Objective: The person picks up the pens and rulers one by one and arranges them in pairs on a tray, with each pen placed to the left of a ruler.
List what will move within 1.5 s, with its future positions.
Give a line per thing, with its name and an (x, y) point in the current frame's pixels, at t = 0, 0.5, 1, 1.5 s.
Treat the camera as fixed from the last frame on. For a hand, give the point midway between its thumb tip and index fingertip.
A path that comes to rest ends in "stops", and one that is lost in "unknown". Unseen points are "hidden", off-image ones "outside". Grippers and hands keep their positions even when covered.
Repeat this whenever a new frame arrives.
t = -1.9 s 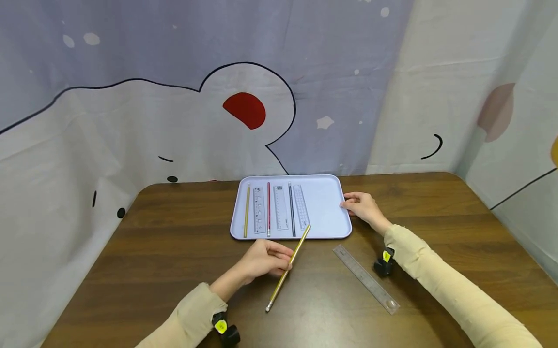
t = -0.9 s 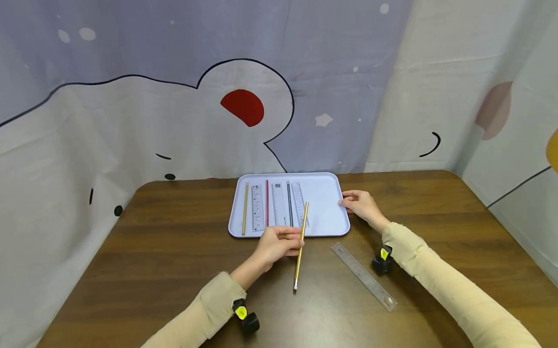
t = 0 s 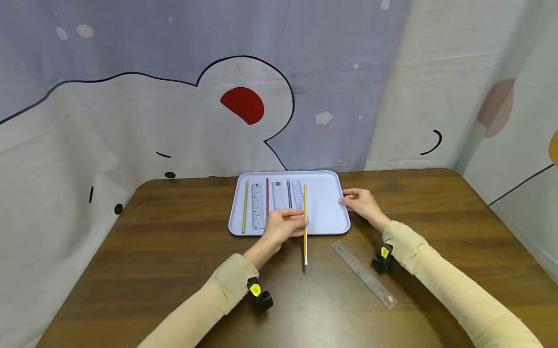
yellow striped pencil: (305, 224) (306, 215) (305, 207) (308, 203)
left hand: (303, 216) (303, 207) (303, 200) (305, 196)

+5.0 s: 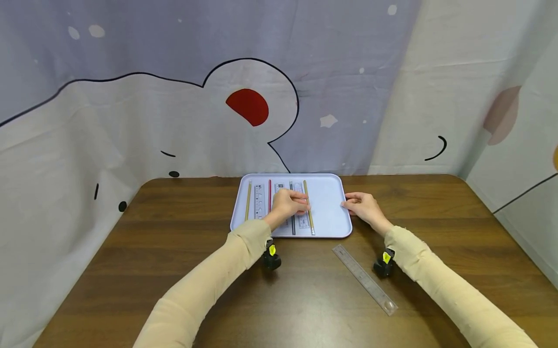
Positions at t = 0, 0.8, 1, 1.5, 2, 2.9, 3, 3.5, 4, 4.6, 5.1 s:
clear plastic ruler: (364, 279) (364, 279) (364, 279) (364, 279) (364, 279) (364, 279) (364, 279) (364, 279) (365, 279) (362, 276) (353, 275)
left hand: (306, 202) (313, 211) (314, 211) (320, 217) (334, 231) (352, 256) (352, 258) (353, 265) (352, 268) (349, 268) (343, 268)

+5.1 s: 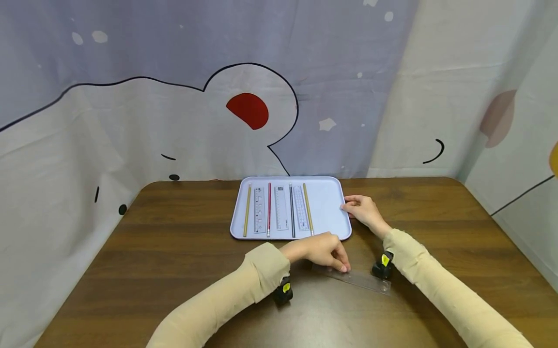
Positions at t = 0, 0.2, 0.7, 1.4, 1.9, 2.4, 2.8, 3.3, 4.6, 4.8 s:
clear plastic ruler: (353, 277) (346, 278) (335, 278) (332, 267) (332, 261) (327, 248) (324, 240) (327, 232) (320, 206) (320, 205)
left hand: (343, 270) (338, 270) (326, 270) (325, 264) (325, 258) (321, 246) (319, 238) (322, 229) (314, 207) (314, 205)

